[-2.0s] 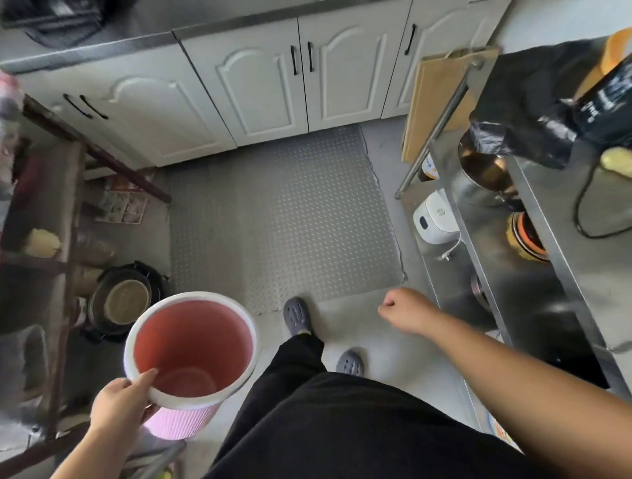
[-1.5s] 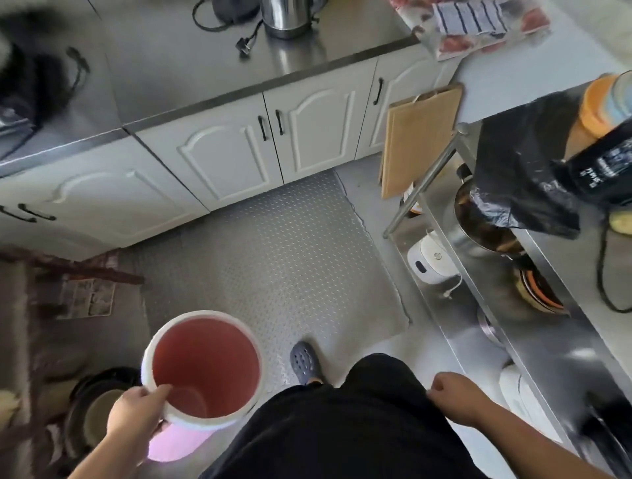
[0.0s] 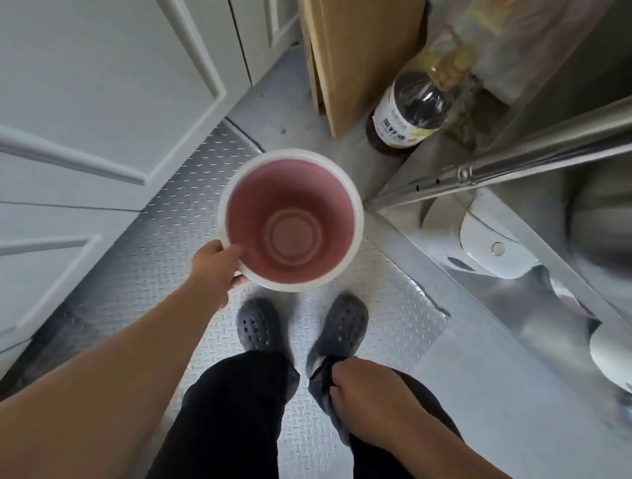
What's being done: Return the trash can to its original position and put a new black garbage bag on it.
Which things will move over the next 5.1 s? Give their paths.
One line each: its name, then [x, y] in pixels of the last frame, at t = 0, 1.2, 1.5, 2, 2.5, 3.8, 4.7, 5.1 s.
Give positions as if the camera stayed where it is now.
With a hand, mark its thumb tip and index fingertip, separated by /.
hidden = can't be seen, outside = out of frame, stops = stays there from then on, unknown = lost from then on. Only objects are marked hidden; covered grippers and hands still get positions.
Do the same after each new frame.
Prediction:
pink trash can with white rim: [290, 220] [316, 231] [330, 261] stops
left hand: [241, 253]/[239, 251] [267, 250]/[259, 256] [248, 302]/[242, 307] outside unknown
right hand: [337, 383]/[340, 393] [336, 355]/[350, 362] [352, 378]/[359, 386] unknown

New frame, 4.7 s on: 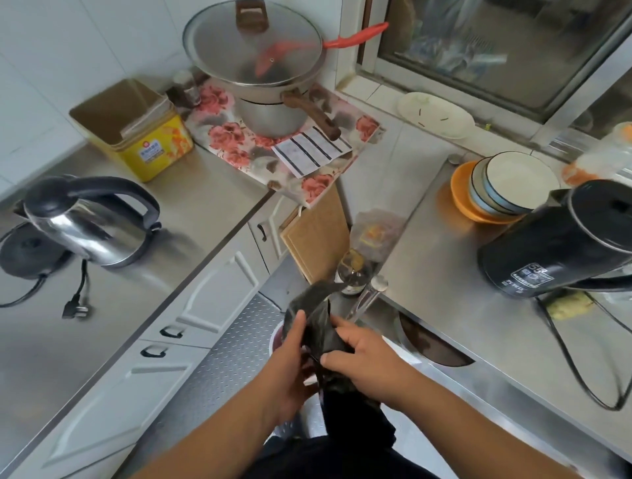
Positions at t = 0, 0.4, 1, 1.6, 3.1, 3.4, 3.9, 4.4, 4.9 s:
black garbage bag: [341, 370] [340, 377] [319, 338] [312, 328] [326, 350] [330, 345] [300, 332] [292, 312] [289, 301]
left hand: [310, 313]/[333, 330] [289, 337]/[339, 362] [258, 336]/[257, 332] [211, 314]/[241, 331] [284, 295]/[308, 324] [267, 295]/[279, 301] [255, 269]/[264, 273] [240, 266]/[248, 274] [210, 281]/[230, 286]
right hand: [322, 358]/[312, 352] [334, 342]/[323, 339] [350, 308]/[338, 308] [347, 289]/[334, 287] [322, 321]/[300, 320] [356, 320]/[328, 313] [305, 251]/[287, 276] [293, 254]/[288, 253] [314, 253]/[306, 246]

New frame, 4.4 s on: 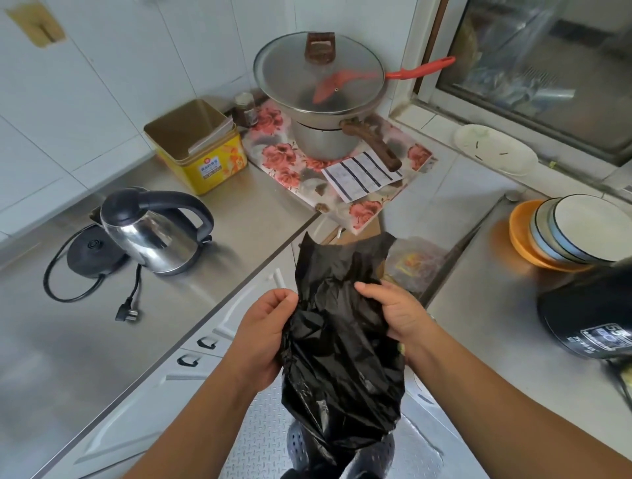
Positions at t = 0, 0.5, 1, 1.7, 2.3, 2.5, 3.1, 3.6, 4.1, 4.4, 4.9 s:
black garbage bag: [341, 346] [336, 333] [354, 338] [349, 349] [368, 368] [366, 363] [345, 334] [355, 345] [345, 377] [375, 375] [369, 349]
left hand: [297, 295]/[305, 305] [263, 305]/[283, 313] [305, 314]/[301, 333] [281, 365]/[284, 361] [323, 343]/[329, 347] [298, 334]/[314, 337] [230, 312]/[261, 309] [285, 381]/[298, 380] [293, 317]/[284, 321] [362, 304]/[366, 317] [346, 312]/[348, 319]
right hand: [351, 288]/[341, 284] [370, 288]/[362, 279] [384, 289]/[374, 284] [388, 303]/[379, 298] [391, 333]/[368, 316] [412, 321]/[391, 314] [419, 304]/[402, 299] [421, 286]/[406, 287] [383, 297]/[379, 305] [365, 316]/[369, 327] [355, 324]/[377, 332]

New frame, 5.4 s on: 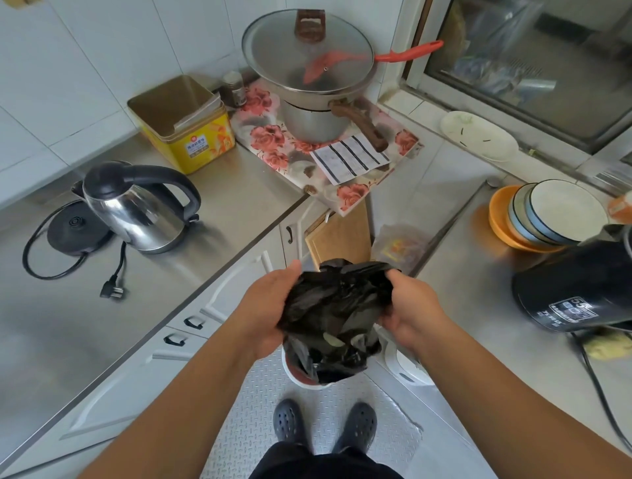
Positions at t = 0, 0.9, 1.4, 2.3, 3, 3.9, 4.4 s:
black garbage bag: [334, 318] [323, 340] [323, 336] [308, 349] [314, 353] [323, 360] [309, 358]
left hand: [306, 259]/[312, 286] [237, 333]/[246, 329] [245, 306]/[254, 315] [228, 361]/[230, 365] [258, 323]/[257, 335] [313, 350]/[321, 353] [288, 344]/[288, 343]
right hand: [379, 276]/[369, 276] [370, 319]/[396, 309] [408, 312]/[405, 314] [391, 349]/[393, 345] [389, 353]/[399, 355] [310, 370]/[310, 369] [314, 361]/[317, 354]

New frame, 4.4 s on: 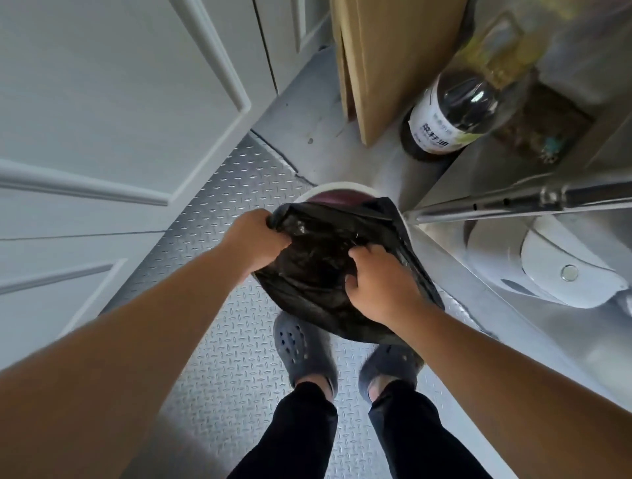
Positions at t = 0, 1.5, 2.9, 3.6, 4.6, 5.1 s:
black garbage bag: [336, 269] [334, 261] [339, 260] [334, 263] [336, 255] [339, 245]
left hand: [284, 242]/[284, 239] [306, 326]/[311, 312] [301, 268]/[294, 239] [279, 207]/[281, 218] [272, 245]/[282, 244] [314, 235]/[321, 227]
right hand: [348, 276]/[352, 257] [396, 325]/[390, 323] [372, 275]/[381, 247] [393, 214]/[393, 224] [390, 234]/[376, 235] [402, 238]/[399, 233]

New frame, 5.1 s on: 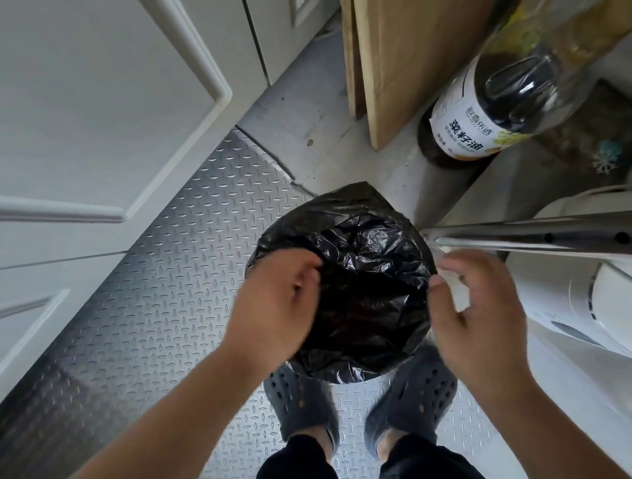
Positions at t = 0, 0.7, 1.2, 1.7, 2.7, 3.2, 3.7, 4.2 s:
left hand: [311, 270]/[321, 258] [320, 258]/[306, 223] [322, 264]/[318, 252] [271, 314]/[240, 280] [299, 228]/[294, 215] [289, 198]/[291, 198] [250, 236]/[268, 258] [242, 293]/[287, 299]
right hand: [436, 277]/[431, 269] [344, 255]/[348, 232] [339, 276]/[335, 248] [427, 311]/[456, 275] [414, 232]/[409, 227] [387, 195]/[389, 207] [433, 246]/[421, 254] [420, 289]/[397, 285]

